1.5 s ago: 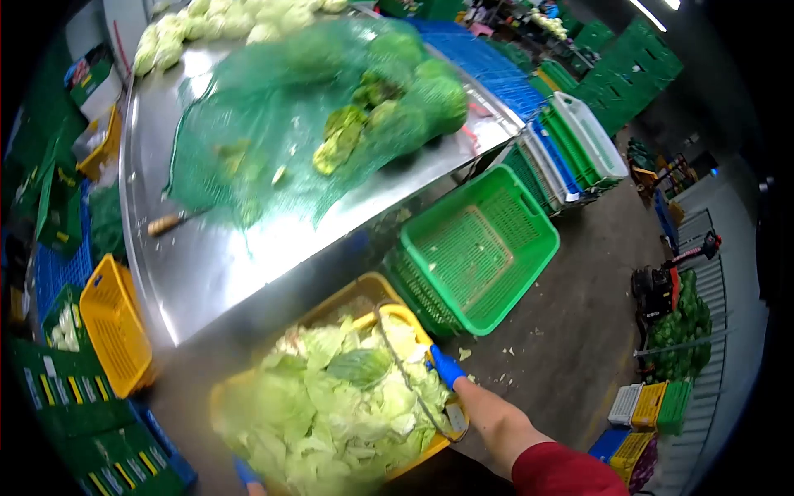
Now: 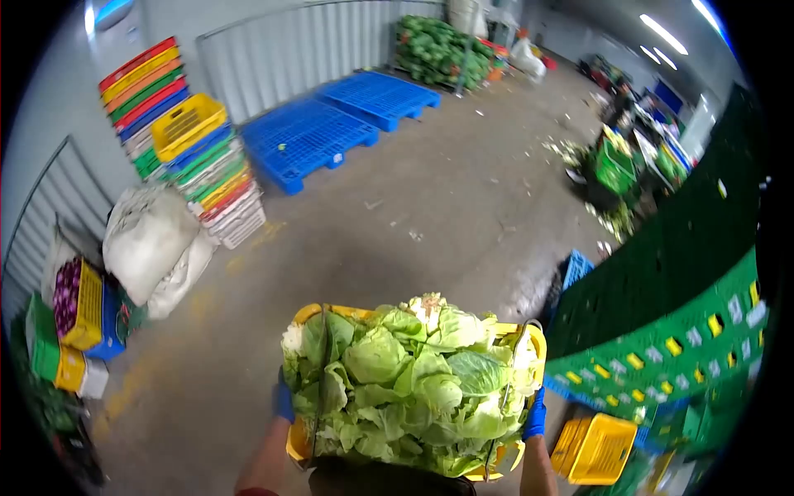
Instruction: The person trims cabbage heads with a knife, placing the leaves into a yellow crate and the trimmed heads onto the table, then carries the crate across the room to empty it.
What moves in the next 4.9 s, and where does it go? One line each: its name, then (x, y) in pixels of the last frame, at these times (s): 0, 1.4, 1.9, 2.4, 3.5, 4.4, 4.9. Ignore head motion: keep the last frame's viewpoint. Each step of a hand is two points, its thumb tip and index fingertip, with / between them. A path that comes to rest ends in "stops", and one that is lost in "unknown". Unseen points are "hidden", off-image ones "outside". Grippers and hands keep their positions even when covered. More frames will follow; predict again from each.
yellow crate full of cabbage leaves: (412, 387) (367, 127) (357, 113) (352, 112) (346, 131) hidden hidden
left hand: (282, 369)/(297, 365) (292, 133)/(297, 135) (299, 117)/(303, 127) (300, 116)/(306, 131) (355, 150)/(356, 156) (390, 209)/(390, 207) (380, 270)/(379, 269)
right hand: (541, 389)/(524, 394) (434, 111)/(426, 118) (415, 91)/(409, 100) (399, 86)/(395, 94) (373, 116)/(376, 121) (310, 174)/(320, 174) (304, 241)/(304, 237)

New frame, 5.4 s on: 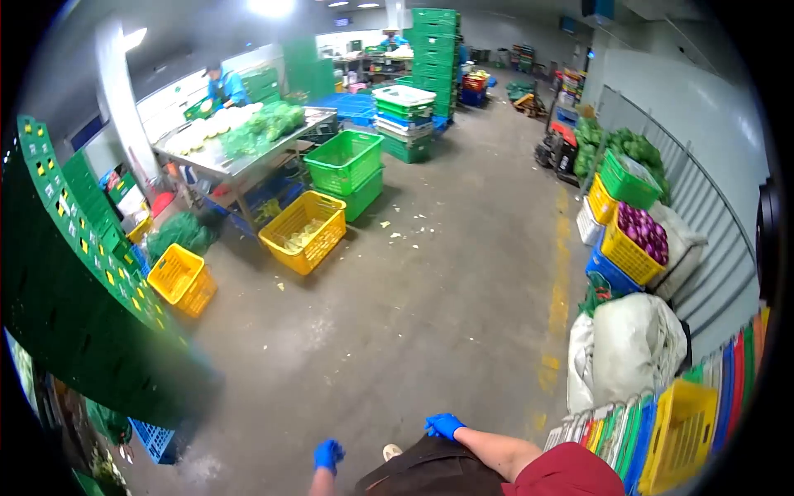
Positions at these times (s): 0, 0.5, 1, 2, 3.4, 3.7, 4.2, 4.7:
left hand: (337, 447)/(337, 448) (270, 421)/(276, 427) (254, 371)/(259, 374) (207, 276)/(208, 277) (266, 262)/(270, 262) (271, 249)/(273, 251) (267, 260)/(267, 263) (267, 262)/(267, 265)
right hand: (426, 420)/(424, 428) (397, 337)/(402, 345) (279, 252)/(280, 258) (258, 221)/(259, 226) (307, 221)/(310, 219) (326, 210)/(330, 205) (320, 211)/(324, 212) (332, 202)/(339, 201)

